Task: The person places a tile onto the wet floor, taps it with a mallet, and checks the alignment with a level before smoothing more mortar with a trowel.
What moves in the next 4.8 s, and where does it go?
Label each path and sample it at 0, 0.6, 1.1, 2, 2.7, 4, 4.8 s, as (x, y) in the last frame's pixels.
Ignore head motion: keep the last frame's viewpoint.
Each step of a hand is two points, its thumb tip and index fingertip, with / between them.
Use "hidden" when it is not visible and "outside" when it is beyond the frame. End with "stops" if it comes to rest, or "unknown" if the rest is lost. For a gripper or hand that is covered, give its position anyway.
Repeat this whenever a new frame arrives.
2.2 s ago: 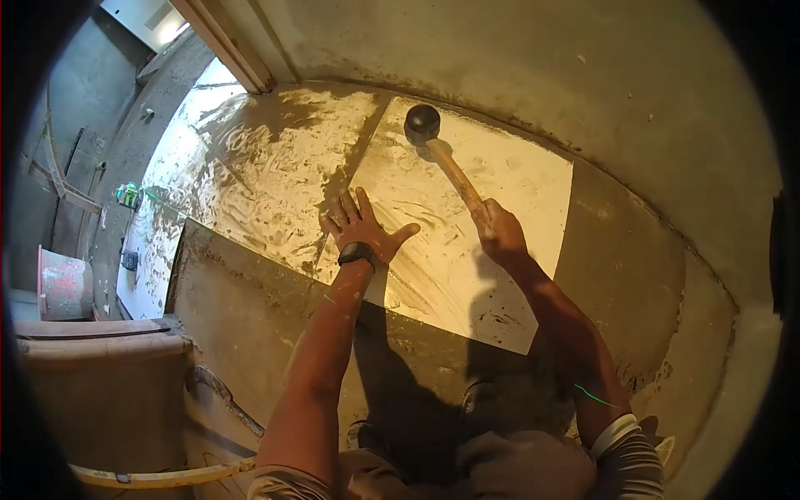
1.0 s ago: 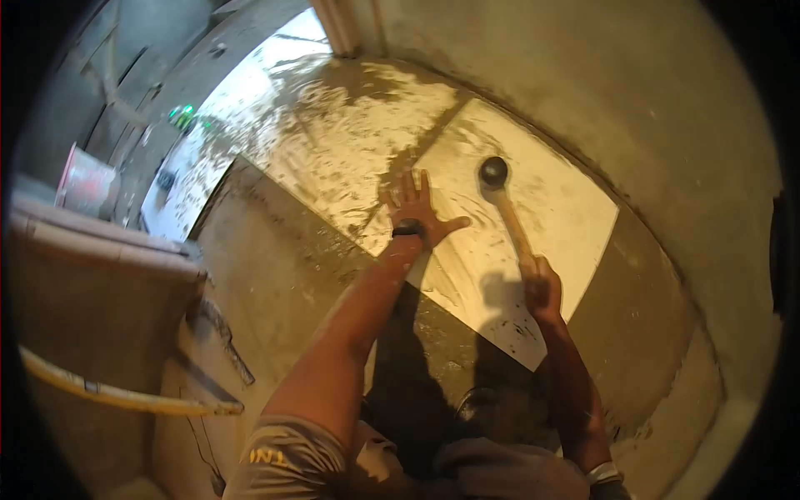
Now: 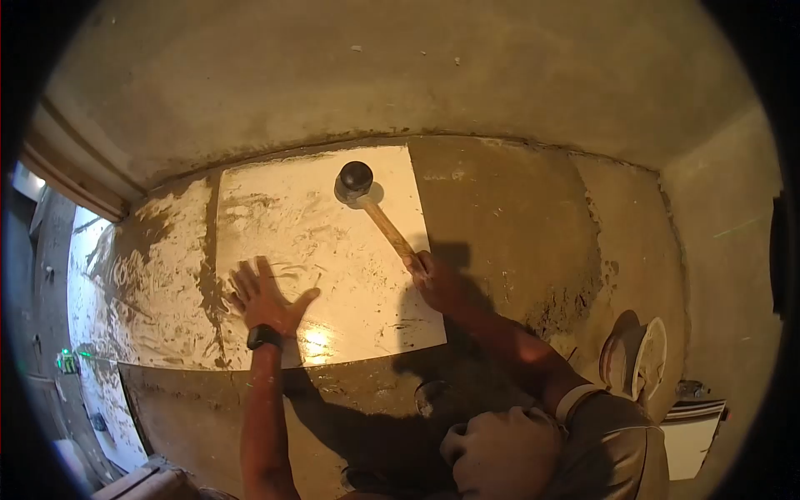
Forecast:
rubber mallet with wooden handle: (379, 219) (384, 205) (391, 202) (347, 207) (354, 214) stops
long yellow spirit level: hidden hidden hidden hidden hidden (187, 335) (208, 350)
left hand: (315, 295)/(257, 259) (343, 289)/(291, 248) (344, 281)/(291, 244) outside unknown
right hand: (407, 260)/(417, 271) (406, 246)/(417, 260) (415, 244)/(424, 245) (376, 248)/(388, 234) (242, 420)/(227, 399) (312, 372)/(331, 354) (307, 367)/(316, 349)

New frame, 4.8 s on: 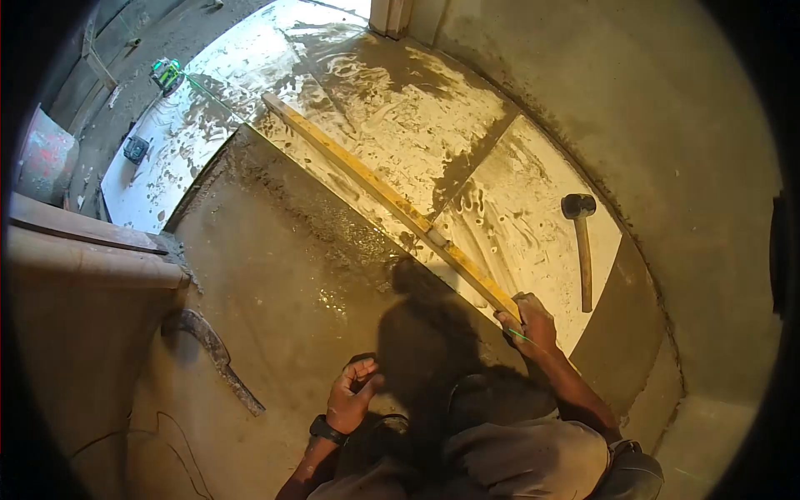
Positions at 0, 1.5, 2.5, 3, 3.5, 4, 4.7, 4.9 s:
long yellow spirit level: (410, 219) (398, 211) (401, 213) (402, 214) (414, 224) (428, 240) (424, 251) (424, 251)
left hand: (378, 377)/(371, 362) (391, 367)/(388, 352) (398, 368)/(393, 351) (425, 359)/(414, 333) (470, 384)/(464, 355) (448, 376)/(440, 347) (566, 256)/(560, 203) (568, 261)/(561, 207)
right hand: (502, 316)/(512, 308) (492, 313)/(503, 294) (496, 312)/(503, 296) (510, 306)/(522, 289) (543, 356)/(557, 335) (551, 353)/(559, 341) (578, 270)/(592, 257) (592, 272)/(594, 266)

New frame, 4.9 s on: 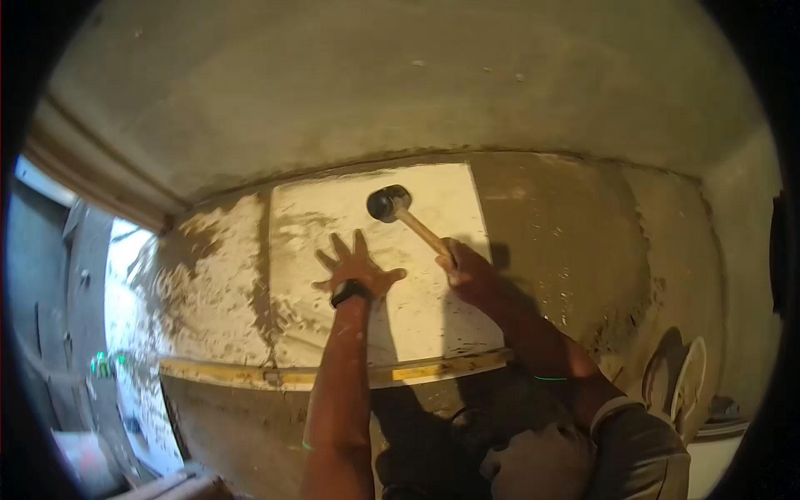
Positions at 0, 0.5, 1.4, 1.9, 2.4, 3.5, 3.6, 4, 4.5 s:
rubber mallet with wooden handle: (414, 225) (474, 207) (420, 235) (423, 211) (498, 213) (446, 265) stops
left hand: (404, 277)/(357, 234) (403, 278)/(356, 235) (399, 278)/(352, 234) (399, 277)/(350, 234) (415, 270)/(408, 241) (390, 311)/(336, 272) (392, 310)/(337, 271) (382, 285)/(345, 258) (378, 275)/(375, 261)
right hand: (442, 259)/(444, 245) (491, 238)/(494, 233) (440, 266)/(445, 251) (444, 244)/(450, 236) (508, 255)/(507, 249) (471, 290)/(475, 282) (469, 288)/(474, 282) (468, 290)/(477, 284) (465, 291)/(475, 289)

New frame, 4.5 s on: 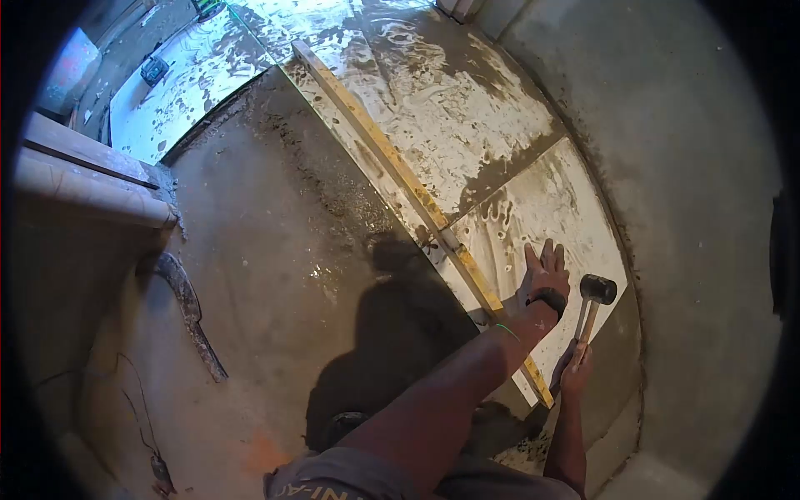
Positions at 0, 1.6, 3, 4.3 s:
rubber mallet with wooden handle: (589, 319) (592, 308) (587, 267) (621, 315)
left hand: (562, 276)/(561, 263) (541, 267)/(540, 252) (548, 320)/(565, 270) unknown
right hand: (580, 345)/(575, 347) (598, 328)/(576, 341) (582, 300)/(587, 305) (619, 345)/(606, 349)

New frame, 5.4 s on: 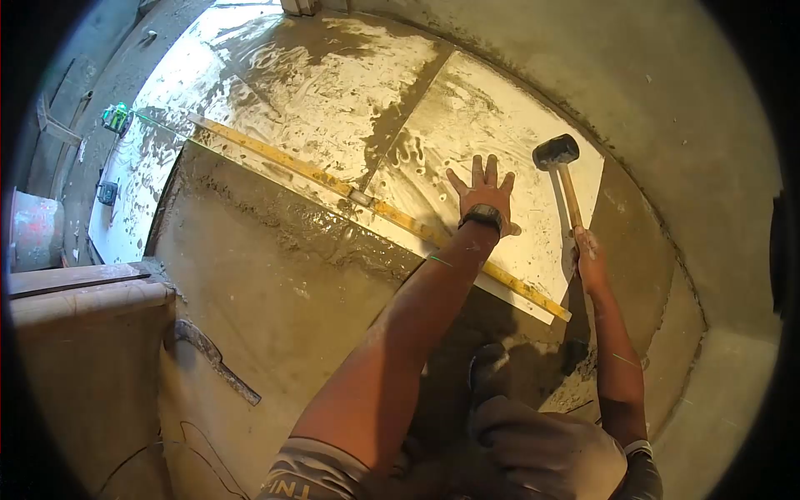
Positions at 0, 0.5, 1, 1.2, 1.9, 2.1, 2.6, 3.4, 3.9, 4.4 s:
rubber mallet with wooden handle: (568, 190) (567, 166) (545, 161) (547, 170) stops
flat rectangular finishing trowel: (569, 414) (569, 414) (569, 414) (569, 414) (563, 424) (561, 430) (654, 433) (621, 404) stops
left hand: (517, 233)/(510, 174) (519, 233)/(511, 172) (516, 233)/(511, 175) (517, 234)/(513, 175) (545, 230)/(541, 177) (574, 266)/(578, 220) (533, 336)/(533, 303) (597, 370)/(611, 338) (599, 374)/(608, 335) (544, 421)/(534, 382)
right hand: (579, 228)/(570, 238) (572, 210)/(577, 210) (560, 209)/(568, 209) (592, 250)/(599, 250) (548, 430)/(556, 431) (548, 436)/(548, 438) (640, 437)/(632, 439) (583, 431)/(597, 423) (612, 437)/(618, 429) (627, 402)/(623, 403)

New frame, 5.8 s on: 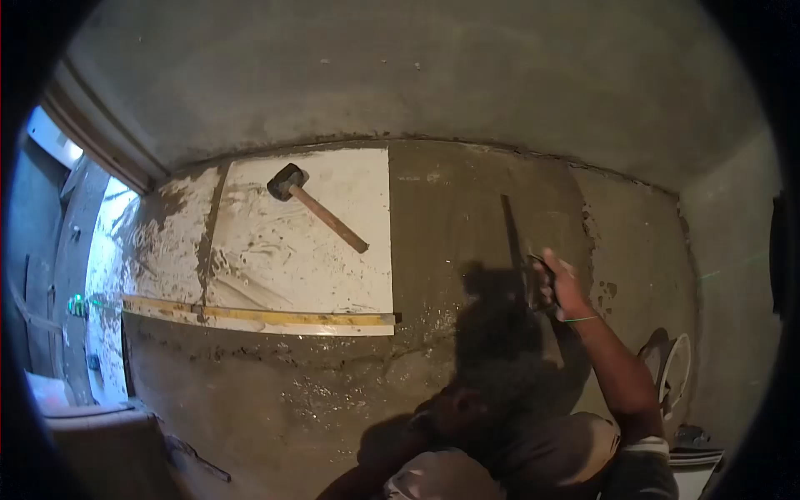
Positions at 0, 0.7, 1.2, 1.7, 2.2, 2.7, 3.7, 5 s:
flat rectangular finishing trowel: (520, 256) (403, 188) (399, 190) (398, 189) (429, 198) (402, 188) (403, 187) (489, 239)
right hand: (550, 250)/(537, 263) (415, 176)/(412, 196) (411, 177)/(408, 196) (409, 178)/(407, 200) (436, 182)/(433, 203) (415, 179)/(412, 202) (415, 177)/(413, 197) (520, 227)/(500, 246)

